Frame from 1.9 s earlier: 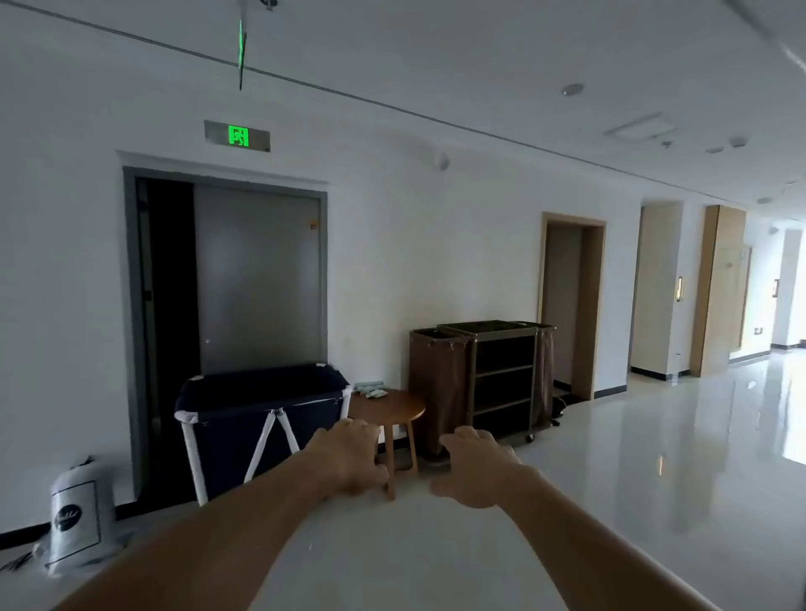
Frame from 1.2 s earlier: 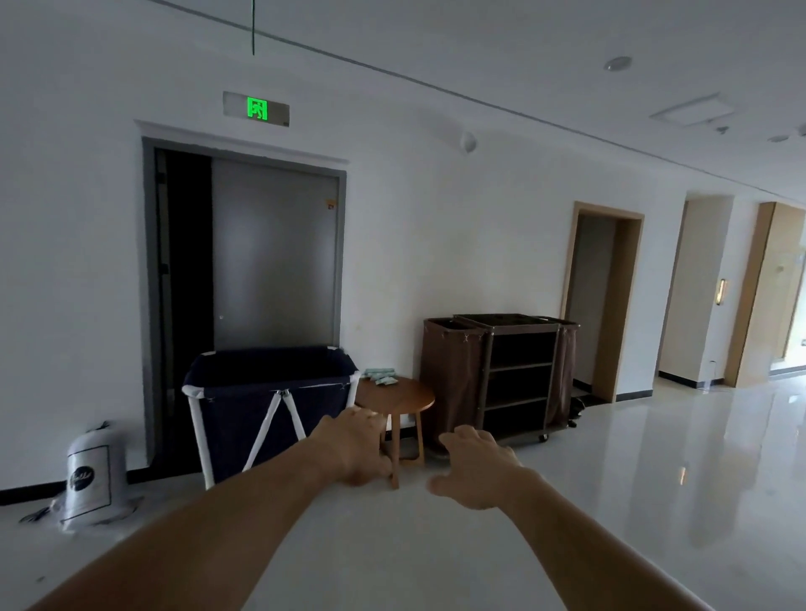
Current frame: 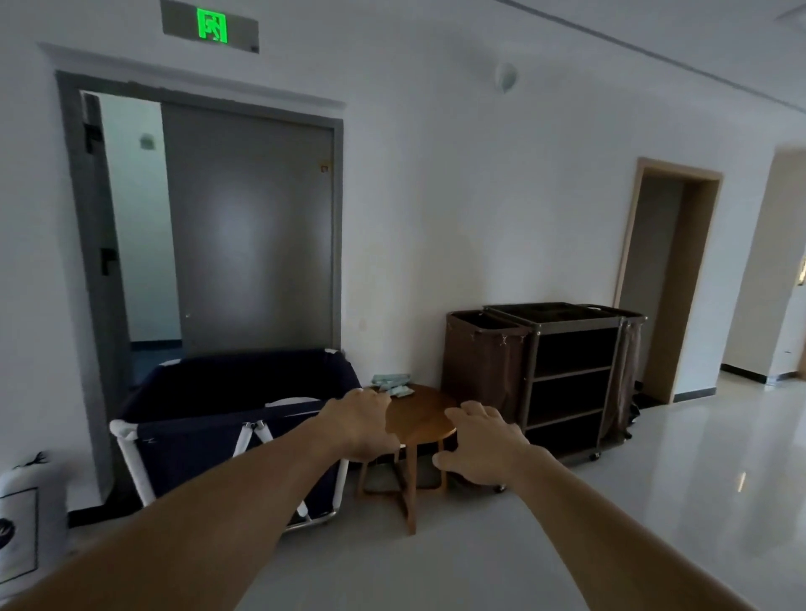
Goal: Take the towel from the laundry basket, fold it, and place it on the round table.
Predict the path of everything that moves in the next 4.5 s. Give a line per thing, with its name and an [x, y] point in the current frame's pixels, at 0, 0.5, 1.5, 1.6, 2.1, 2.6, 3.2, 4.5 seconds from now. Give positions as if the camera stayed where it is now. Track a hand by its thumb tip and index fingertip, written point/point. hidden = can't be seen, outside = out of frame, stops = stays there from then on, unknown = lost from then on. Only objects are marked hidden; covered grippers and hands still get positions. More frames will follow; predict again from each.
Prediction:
white towel: [292, 402] [292, 402] [292, 402] [292, 402] [292, 402] [292, 402] [292, 402] [318, 350]
left hand: [404, 439]/[388, 401] [390, 372]/[386, 354] [403, 343]/[397, 338] [402, 344]/[395, 339] [393, 351]/[388, 349] [386, 355]/[380, 357] [323, 369]/[311, 367] [314, 362]/[298, 350]
right hand: [435, 453]/[446, 407] [413, 376]/[424, 354] [414, 345]/[418, 334] [410, 346]/[414, 336] [398, 351]/[401, 346] [390, 357]/[388, 355] [334, 364]/[330, 363] [325, 338]/[325, 336]

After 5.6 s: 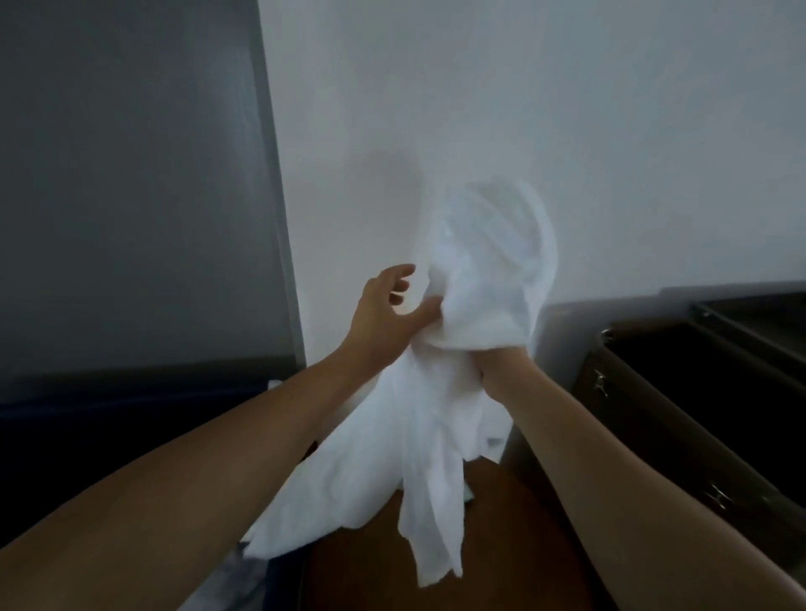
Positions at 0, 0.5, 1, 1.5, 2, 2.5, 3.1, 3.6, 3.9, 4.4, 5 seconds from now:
white towel: [435, 378] [533, 428] [509, 516] [503, 507] [484, 506] [472, 504] [494, 515] [505, 471] [531, 478] [526, 465] [491, 491]
left hand: [441, 300]/[414, 268] [523, 372]/[506, 340] [485, 436]/[467, 427] [451, 461]/[429, 436] [448, 380]/[448, 394] [432, 361]/[438, 373] [486, 371]/[478, 382] [456, 427]/[453, 446] [516, 449]/[482, 423] [491, 465]/[478, 490] [500, 347]/[490, 353]
right hand: [459, 314]/[464, 318] [510, 380]/[512, 366] [547, 415]/[526, 434] [535, 381]/[533, 396] [507, 404]/[508, 378] [490, 373]/[490, 374] [486, 380]/[490, 366] [554, 267]/[559, 281] [555, 259]/[556, 274] [563, 267]/[561, 280] [490, 371]/[496, 352]

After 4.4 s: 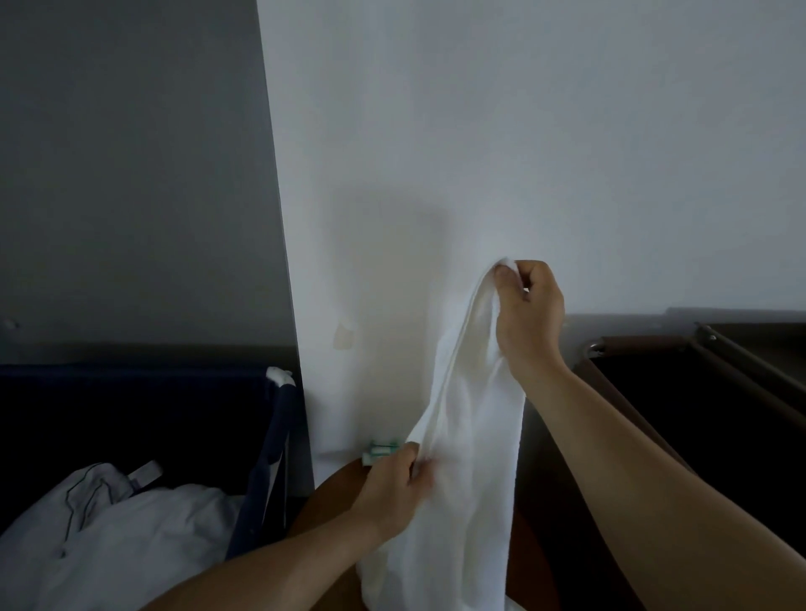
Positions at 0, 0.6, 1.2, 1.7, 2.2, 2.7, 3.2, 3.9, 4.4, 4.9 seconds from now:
white towel: [463, 460] [427, 481] [455, 470] [437, 478] [452, 500] [470, 469] [447, 506] [450, 511] [447, 522] [440, 524]
left hand: [435, 457]/[420, 481] [449, 341]/[441, 347] [418, 398]/[416, 380] [413, 374]/[401, 397] [444, 400]/[426, 409] [391, 413]/[375, 429] [436, 401]/[433, 403] [440, 387]/[434, 391] [440, 408]/[448, 400] [435, 387]/[443, 393]
right hand: [508, 266]/[504, 278] [432, 363]/[447, 347] [451, 338]/[455, 350] [457, 382]/[466, 330] [443, 388]/[458, 387] [507, 338]/[519, 346] [433, 419]/[440, 404] [453, 378]/[458, 341] [444, 388]/[446, 383] [441, 398]/[432, 399]

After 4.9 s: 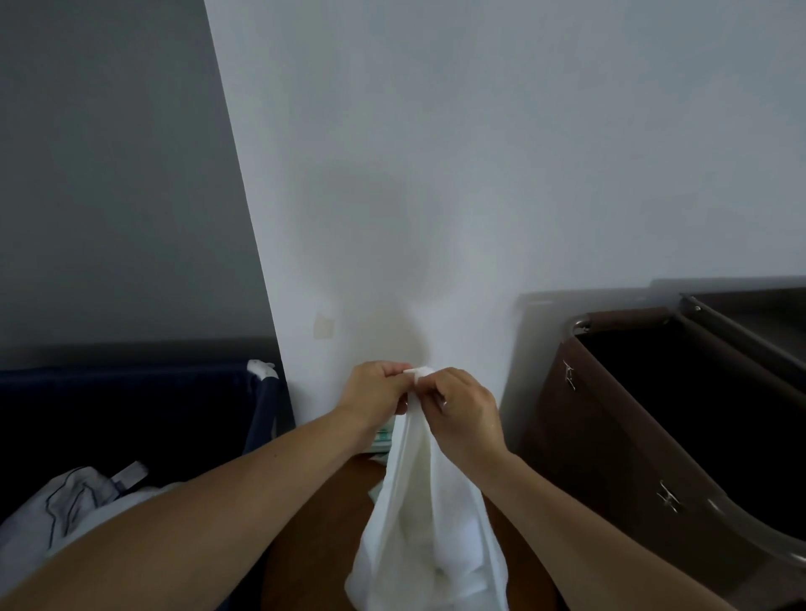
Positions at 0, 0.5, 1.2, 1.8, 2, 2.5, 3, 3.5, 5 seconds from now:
white towel: [426, 517] [430, 488] [380, 409] [365, 422] [360, 431] [373, 434] [386, 431] [399, 453] outside
left hand: [416, 375]/[425, 381] [406, 339]/[415, 329] [362, 246]/[388, 219] [280, 276]/[301, 249] [260, 300]/[273, 283] [245, 296]/[263, 287] [266, 291]/[282, 281] [310, 345]/[320, 332] [264, 507]/[262, 500]
right hand: [423, 387]/[413, 389] [452, 359]/[444, 338] [456, 437]/[453, 402] [479, 412]/[479, 407] [478, 384]/[481, 389] [465, 363]/[506, 368] [508, 354]/[515, 363] [526, 358]/[529, 361] [582, 482]/[580, 470]

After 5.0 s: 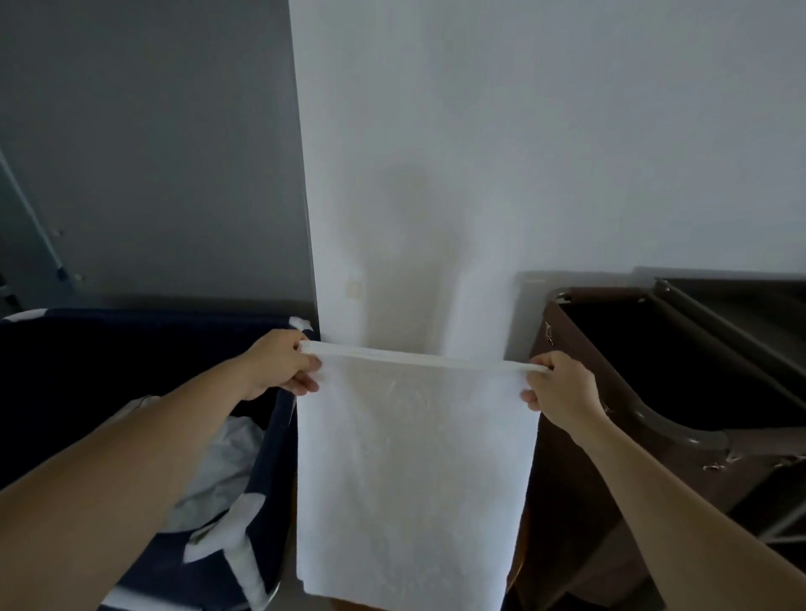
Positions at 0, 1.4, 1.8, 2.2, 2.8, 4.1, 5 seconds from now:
white towel: [413, 479] [392, 565] [397, 543] [402, 516] [402, 535] [410, 540] [407, 526]
left hand: [317, 365]/[315, 362] [273, 597]/[269, 582] [300, 516]/[302, 507] [332, 430]/[328, 432] [344, 441]/[339, 446] [359, 507]/[354, 509] [352, 448]/[335, 437]
right hand: [529, 372]/[530, 368] [517, 577]/[510, 572] [506, 512]/[503, 509] [475, 433]/[472, 430] [459, 449]/[464, 449] [464, 524]/[467, 513] [459, 472]/[474, 479]

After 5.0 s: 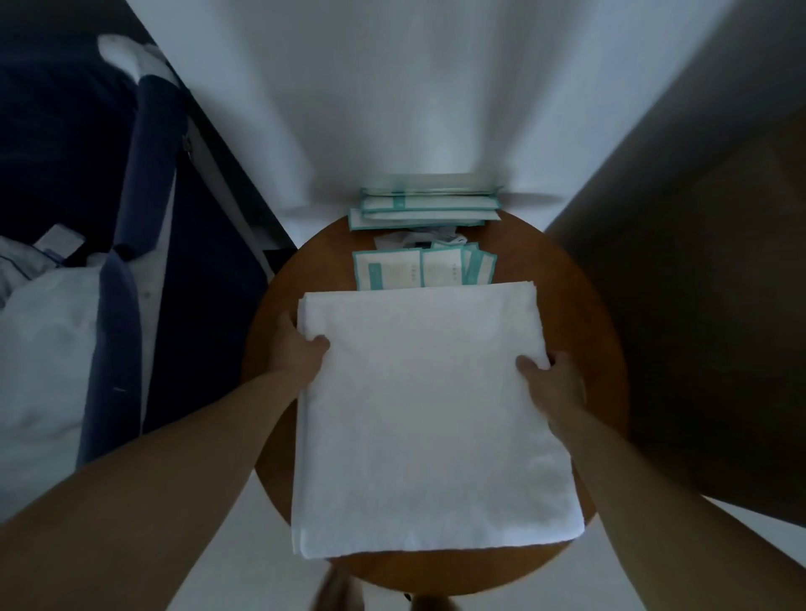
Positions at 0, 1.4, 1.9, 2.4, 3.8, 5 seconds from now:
white towel: [431, 422] [348, 343] stops
white towel: [44, 372] [44, 372] [44, 372] [3, 351] hidden hidden
left hand: [326, 333]/[294, 310] outside outside outside unknown
right hand: [518, 355]/[540, 355] [9, 333]/[36, 226] [27, 402]/[35, 338] [29, 328]/[62, 328] unknown

